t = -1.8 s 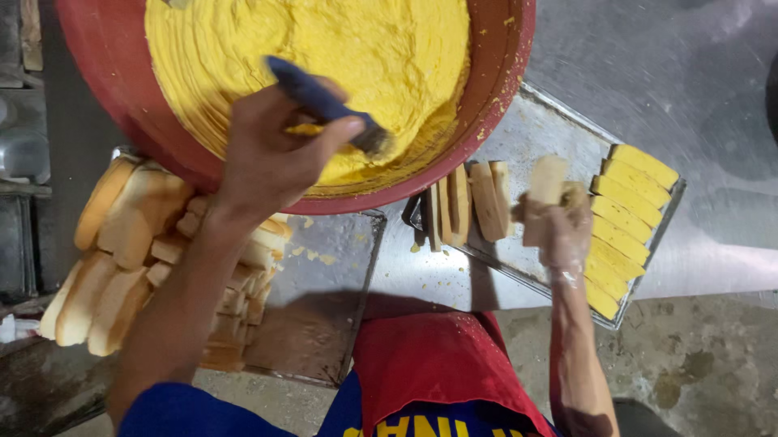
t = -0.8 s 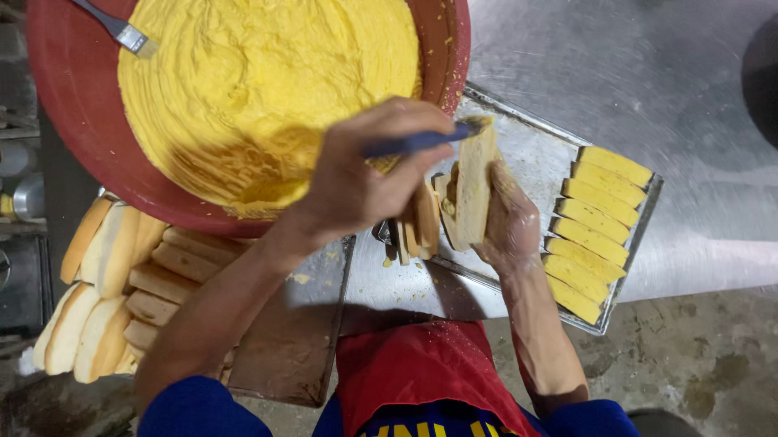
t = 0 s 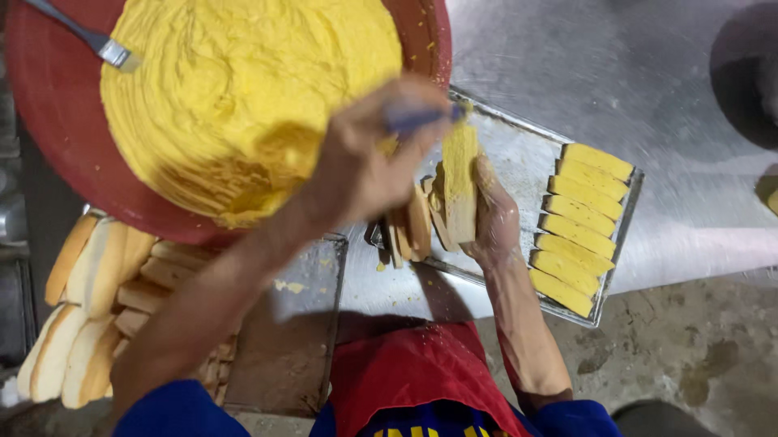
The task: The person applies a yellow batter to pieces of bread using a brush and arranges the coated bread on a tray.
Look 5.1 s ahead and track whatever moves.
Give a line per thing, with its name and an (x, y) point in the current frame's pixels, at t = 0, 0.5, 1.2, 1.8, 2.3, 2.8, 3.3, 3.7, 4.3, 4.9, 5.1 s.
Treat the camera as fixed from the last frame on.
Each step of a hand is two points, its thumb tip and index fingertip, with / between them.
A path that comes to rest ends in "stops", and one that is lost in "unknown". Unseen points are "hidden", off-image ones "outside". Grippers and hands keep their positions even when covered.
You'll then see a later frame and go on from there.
blue-handled brush: (428, 118) (448, 189) (316, 143) (383, 197) (439, 252) (403, 167) (325, 73) (316, 155) (379, 113) (425, 217) (412, 203)
bread slice: (459, 182) (466, 171) (505, 212) (466, 164) (476, 148) (443, 166) (460, 195) (496, 201) (467, 185) (462, 160) (459, 165)
left hand: (443, 126)/(448, 117) (445, 180)/(459, 181) (327, 160)/(323, 154) (397, 208)/(403, 205) (446, 234)/(457, 232) (422, 185)/(431, 176) (321, 66)/(317, 52) (324, 162)/(316, 158) (402, 122)/(399, 110) (446, 235)/(445, 223) (416, 230)/(417, 217)
right hand: (485, 160)/(457, 143) (496, 151)/(464, 139) (525, 195)/(494, 175) (495, 144)/(459, 129) (506, 131)/(472, 114) (474, 159)/(443, 147) (484, 163)/(441, 159) (504, 186)/(488, 167) (493, 163)/(457, 151) (493, 140)/(457, 119) (490, 145)/(454, 129)

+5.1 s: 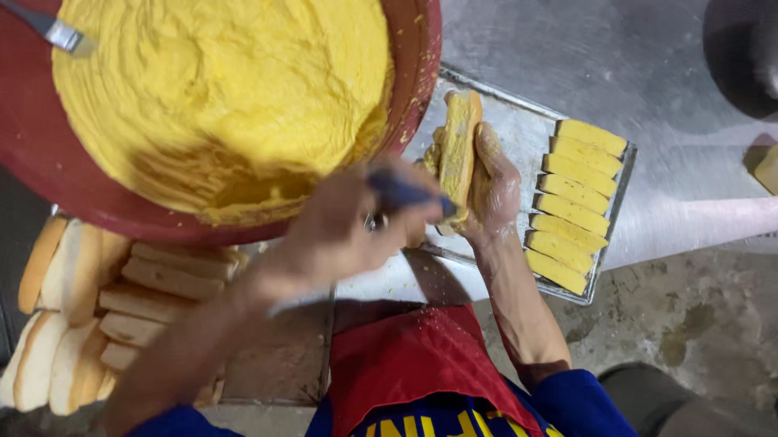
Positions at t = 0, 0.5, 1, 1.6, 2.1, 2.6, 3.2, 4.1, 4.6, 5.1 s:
blue-handled brush: (413, 197) (398, 94) (377, 67) (369, 102) (303, 97) (308, 100) (461, 116) (454, 186) (352, 195) (354, 212)
bread slice: (458, 155) (442, 170) (442, 170) (434, 180) (464, 218) (475, 198) (487, 177) (493, 174) (528, 152) (517, 119)
left hand: (418, 225)/(418, 211) (418, 141)/(418, 142) (407, 100)/(406, 89) (400, 115)/(402, 110) (325, 124)/(311, 120) (333, 111)/(328, 101) (480, 120)/(486, 114) (466, 184)/(471, 170) (370, 199)/(364, 178) (372, 214)/(370, 199)
right hand: (491, 134)/(453, 118) (475, 147)/(438, 136) (470, 153)/(436, 141) (463, 155)/(429, 148) (502, 174)/(444, 170) (519, 161)/(462, 167) (531, 144)/(469, 138) (507, 162)/(483, 136) (533, 130)/(545, 103) (489, 126)/(494, 93)

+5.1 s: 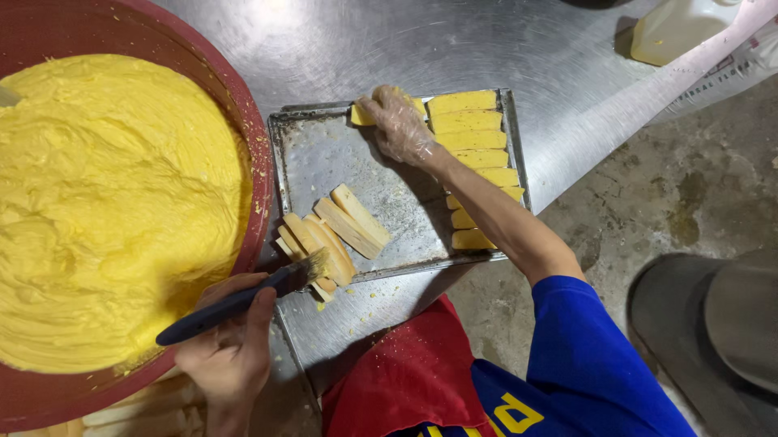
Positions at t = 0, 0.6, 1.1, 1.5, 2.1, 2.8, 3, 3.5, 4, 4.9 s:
blue-handled brush: (246, 299) (246, 302) (225, 310) (167, 344) (30, 318) (78, 255) (107, 258) (174, 185) (134, 183) (232, 255)
bread slice: (361, 215) (361, 215) (361, 215) (355, 211) (361, 198) (352, 193) (307, 218) (298, 213) (294, 209) (286, 201)
left hand: (267, 289)/(256, 278) (264, 296)/(248, 280) (245, 306)/(229, 293) (192, 322)/(170, 314) (64, 306)/(57, 289) (69, 250)/(85, 239) (132, 269)/(129, 243) (208, 183)/(207, 177) (168, 198)/(152, 185) (252, 248)/(240, 232)
right hand: (374, 127)/(359, 97) (388, 122)/(367, 93) (392, 131)/(377, 96) (348, 208)/(349, 200) (376, 203)/(371, 177) (378, 156)/(352, 149) (335, 178)/(307, 164) (324, 172)/(296, 166) (321, 166)/(293, 156) (320, 153)/(288, 143)

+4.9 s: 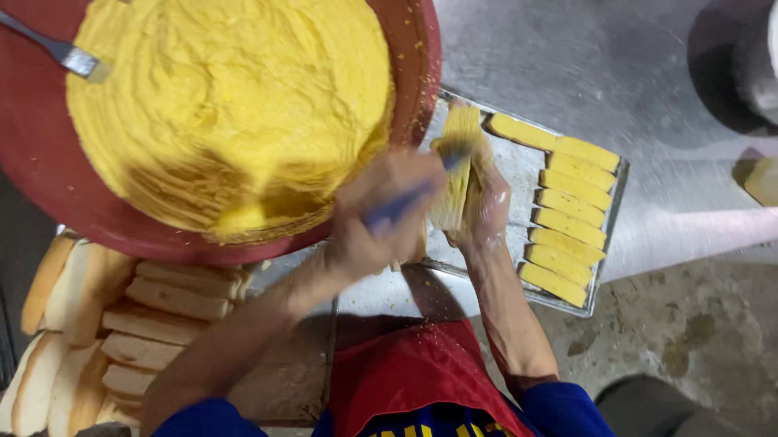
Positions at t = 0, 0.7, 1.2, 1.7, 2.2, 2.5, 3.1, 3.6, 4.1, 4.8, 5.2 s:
blue-handled brush: (423, 188) (401, 96) (339, 134) (431, 228) (423, 247) (429, 178) (332, 114) (293, 115) (435, 187) (444, 240) (401, 67)
bread slice: (455, 168) (432, 204) (471, 191) (467, 140) (468, 155) (447, 169) (466, 207) (496, 189) (496, 172) (491, 167) (470, 177)
left hand: (441, 191)/(445, 173) (414, 102)/(409, 92) (356, 159)/(354, 154) (444, 232)/(452, 214) (451, 251)/(453, 236) (442, 173)/(449, 172) (344, 134)/(338, 129) (301, 110)/(303, 101) (450, 205)/(457, 187) (451, 257)/(453, 241) (430, 75)/(425, 62)
right hand: (486, 143)/(458, 119) (482, 174)/(447, 160) (529, 183)/(500, 160) (517, 129)/(481, 108) (505, 138)/(467, 128) (488, 158)/(454, 150) (522, 189)/(483, 175) (544, 183)/(513, 165) (518, 154)/(479, 144) (513, 140)/(475, 126) (490, 159)/(452, 154)

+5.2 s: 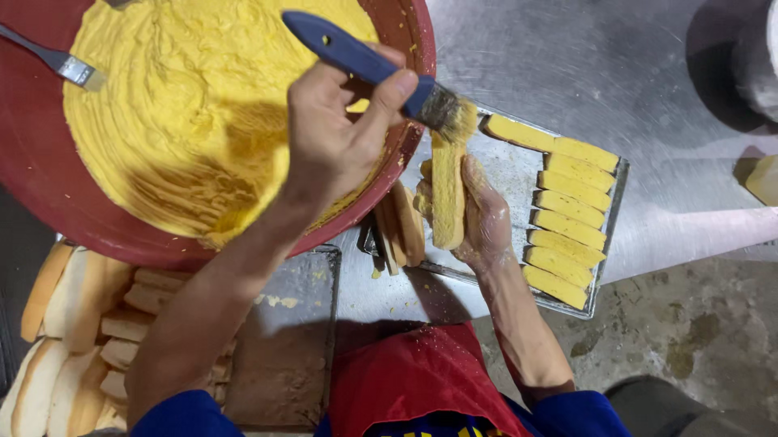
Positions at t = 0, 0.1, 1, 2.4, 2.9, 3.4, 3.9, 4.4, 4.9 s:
blue-handled brush: (379, 75) (383, 86) (403, 104) (468, 258) (479, 286) (410, 139) (427, 121) (432, 153) (355, 232)
bread slice: (449, 186) (453, 185) (454, 179) (478, 186) (478, 185) (477, 190) (478, 193) (478, 182) (515, 190)
left hand: (409, 83)/(403, 70) (408, 93)/(400, 79) (424, 139)/(422, 134) (475, 241)/(480, 227) (486, 266)/(489, 257) (428, 145)/(427, 134) (448, 131)/(448, 127) (451, 165)/(452, 162) (381, 235)/(374, 218)
right hand: (477, 163)/(439, 158) (479, 161)/(442, 156) (486, 149)/(446, 140) (527, 149)/(464, 150) (542, 139)/(465, 138) (496, 167)/(474, 142) (496, 163)/(466, 141) (500, 166)/(481, 150) (554, 173)/(525, 162)

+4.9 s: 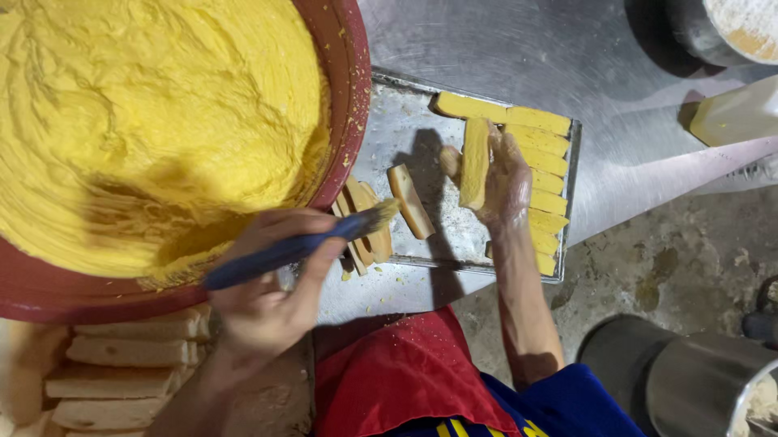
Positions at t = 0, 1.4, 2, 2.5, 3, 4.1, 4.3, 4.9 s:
blue-handled brush: (304, 245) (274, 264) (89, 216) (245, 155) (272, 156) (330, 184) (228, 104) (199, 153)
bread slice: (474, 163) (466, 131) (438, 137) stops
bread slice: (411, 202) (411, 202) (417, 195) (442, 184) (381, 189) (359, 190) (403, 193) (405, 177)
left hand: (334, 243)/(322, 228) (298, 260)/(285, 245) (146, 211)/(121, 192) (266, 176)/(262, 165) (309, 167)/(299, 146) (367, 209)/(367, 201) (252, 121)/(245, 108) (221, 158)/(222, 145)
right hand: (509, 140)/(480, 133) (454, 153)/(471, 88) (433, 207)/(435, 176) (488, 161)/(459, 147) (428, 153)/(390, 134) (413, 158)/(383, 147) (468, 147)/(423, 136) (467, 140)/(420, 132)

